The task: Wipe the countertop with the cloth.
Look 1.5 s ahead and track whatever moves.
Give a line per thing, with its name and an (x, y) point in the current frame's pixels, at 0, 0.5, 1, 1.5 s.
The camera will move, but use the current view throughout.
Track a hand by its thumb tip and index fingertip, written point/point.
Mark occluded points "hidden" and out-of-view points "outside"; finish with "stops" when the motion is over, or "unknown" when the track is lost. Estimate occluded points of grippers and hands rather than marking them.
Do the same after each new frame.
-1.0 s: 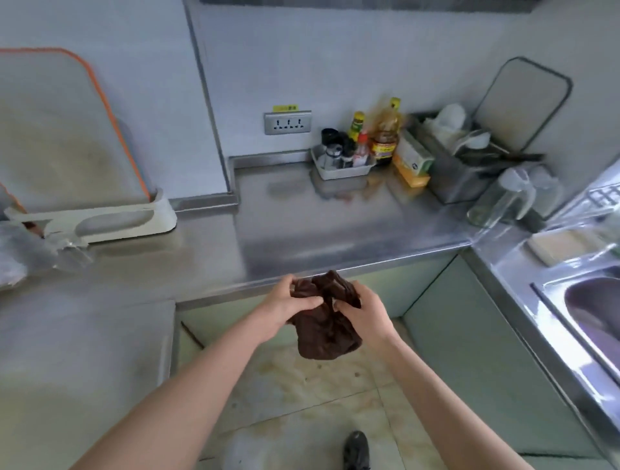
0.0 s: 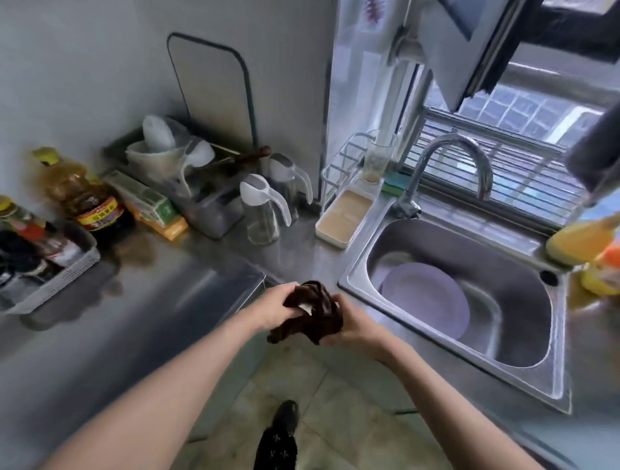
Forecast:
dark brown cloth: (312, 314) (307, 273) (312, 277) (310, 288)
left hand: (305, 312)/(307, 302) (290, 247)/(298, 246) (292, 264)/(303, 263) (297, 272)/(295, 259)
right hand: (316, 338)/(322, 307) (338, 261)/(328, 261) (340, 276)/(333, 276) (329, 279)/(336, 279)

